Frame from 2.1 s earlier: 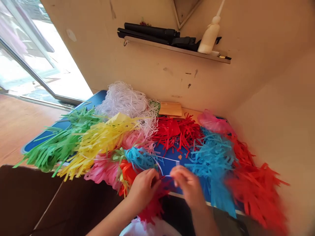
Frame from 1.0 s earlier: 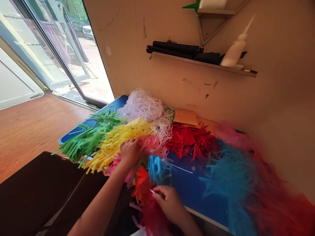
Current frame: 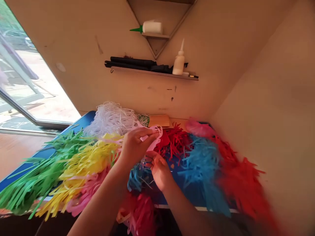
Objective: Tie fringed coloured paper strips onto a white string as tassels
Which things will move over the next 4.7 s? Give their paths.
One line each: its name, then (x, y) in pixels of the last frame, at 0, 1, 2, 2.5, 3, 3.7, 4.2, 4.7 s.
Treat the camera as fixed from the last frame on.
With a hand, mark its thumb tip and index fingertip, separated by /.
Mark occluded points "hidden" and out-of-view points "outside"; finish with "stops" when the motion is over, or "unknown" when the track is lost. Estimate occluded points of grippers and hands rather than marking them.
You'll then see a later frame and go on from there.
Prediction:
pink fringed paper strip: (152, 140) (170, 164) (168, 175) (168, 175) (170, 173) (168, 171) stops
left hand: (156, 134)/(156, 134) (163, 174)/(173, 167) (162, 172)/(160, 175) (161, 169)/(158, 173) (163, 171)/(165, 173) (164, 174)/(163, 172) (161, 168)/(160, 173) (162, 166)/(159, 169)
right hand: (154, 158)/(149, 154) (185, 160)/(181, 157) (174, 172)/(176, 178) (175, 172)/(177, 177) (178, 175)/(176, 173) (176, 175)/(176, 174) (177, 170)/(178, 174) (177, 168)/(177, 170)

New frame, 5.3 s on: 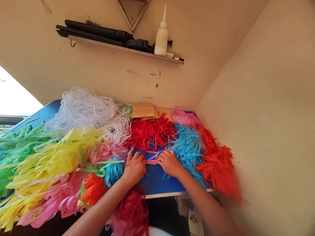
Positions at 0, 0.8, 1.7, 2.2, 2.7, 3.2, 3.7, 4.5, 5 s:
pink fringed paper strip: (152, 162) (150, 163) (151, 162) (149, 163) (149, 163) (149, 162) (149, 177) (139, 200) (133, 197)
left hand: (145, 164)/(147, 165) (142, 163)/(141, 166) (145, 162)/(147, 164) (142, 163)/(143, 166) (142, 161)/(144, 162) (145, 160)/(148, 163) (144, 172)/(151, 171) (142, 183)/(146, 183) unknown
right hand: (158, 162)/(158, 162) (159, 161)/(161, 162) (156, 160)/(156, 161) (156, 162)/(157, 163) (155, 160)/(156, 160) (153, 161)/(154, 163) (149, 172)/(149, 179) (143, 180)/(146, 180) (153, 145)/(151, 145)

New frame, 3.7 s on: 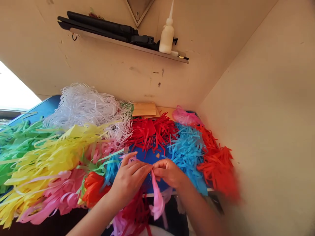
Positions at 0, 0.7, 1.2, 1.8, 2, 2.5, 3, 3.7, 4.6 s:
pink fringed paper strip: (153, 176) (142, 199) (136, 196) (130, 192) (130, 194) (134, 199) (132, 208) (132, 211) (127, 212)
white string with coloured tassels: (132, 214) (132, 214) (132, 214) (132, 214) (132, 214) (132, 214) (130, 220) stops
left hand: (148, 171)/(154, 170) (146, 182)/(149, 182) unknown
right hand: (153, 171)/(153, 178) (146, 179)/(149, 179) (155, 144)/(152, 144) (160, 143)/(158, 142) (155, 154)/(153, 153) (149, 171)/(146, 171) (148, 176)/(146, 176) (148, 176)/(146, 176) (146, 176)/(144, 178)

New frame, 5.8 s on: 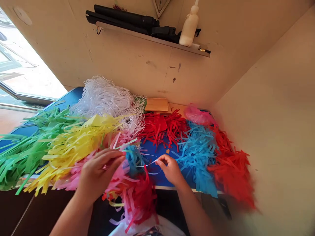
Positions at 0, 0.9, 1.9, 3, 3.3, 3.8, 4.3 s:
pink fringed paper strip: (117, 177) (135, 196) (136, 204) (131, 193) (131, 193) hidden hidden
yellow fringed paper strip: hidden hidden hidden (154, 123) (165, 141) (163, 154) (162, 155)
white string with coloured tassels: (139, 198) (142, 201) (142, 205) (142, 196) stops
left hand: (124, 157)/(125, 156) (148, 162)/(150, 161) (149, 170)/(146, 170) (152, 135)/(155, 134) (155, 154)/(163, 139) (157, 158)/(159, 157) (153, 162)/(155, 162)
right hand: (156, 162)/(155, 164) (162, 162)/(157, 164) (155, 164)/(154, 170) (158, 139)/(165, 124) (173, 147)/(168, 144) (187, 167)/(184, 155) (177, 162)/(172, 155)

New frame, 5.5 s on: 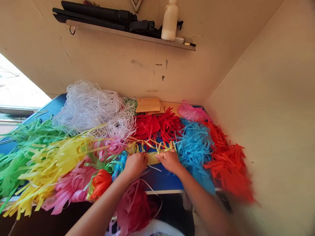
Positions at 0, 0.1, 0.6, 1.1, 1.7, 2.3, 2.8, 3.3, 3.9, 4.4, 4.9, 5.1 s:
left hand: (146, 157)/(145, 160) (146, 156)/(144, 158) (146, 155)/(144, 158) (150, 160)/(151, 162) (147, 157)/(147, 159) (146, 153)/(144, 155) (149, 157)/(150, 158) (146, 158)/(147, 161) (147, 155)/(144, 158) (148, 160)/(151, 160) unknown
right hand: (156, 157)/(160, 162) (157, 156)/(160, 159) (157, 155)/(159, 157) (162, 161)/(157, 159) (160, 156)/(160, 158) (160, 153)/(162, 151) (162, 152)/(161, 152) (161, 156)/(161, 157) (162, 152)/(163, 153) (159, 154)/(159, 156) stops

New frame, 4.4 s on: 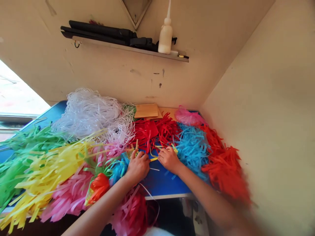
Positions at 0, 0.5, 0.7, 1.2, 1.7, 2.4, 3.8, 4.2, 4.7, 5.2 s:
yellow fringed paper strip: (154, 159) (152, 161) (153, 162) (153, 163) (160, 178) (165, 203) (140, 211) (135, 208) (137, 211) (138, 215)
white string with coloured tassels: (131, 213) (131, 213) (131, 213) (131, 213) (131, 213) (131, 213) (131, 213) (131, 213) (132, 231) (133, 231)
right hand: (158, 158)/(158, 160) (157, 161)/(158, 162) (158, 160)/(160, 161) (156, 161)/(156, 163) (156, 172)/(157, 174) (161, 189)/(160, 189) (162, 147)/(158, 146) (154, 175)/(153, 173) (150, 183)/(152, 184) (149, 186)/(149, 182)

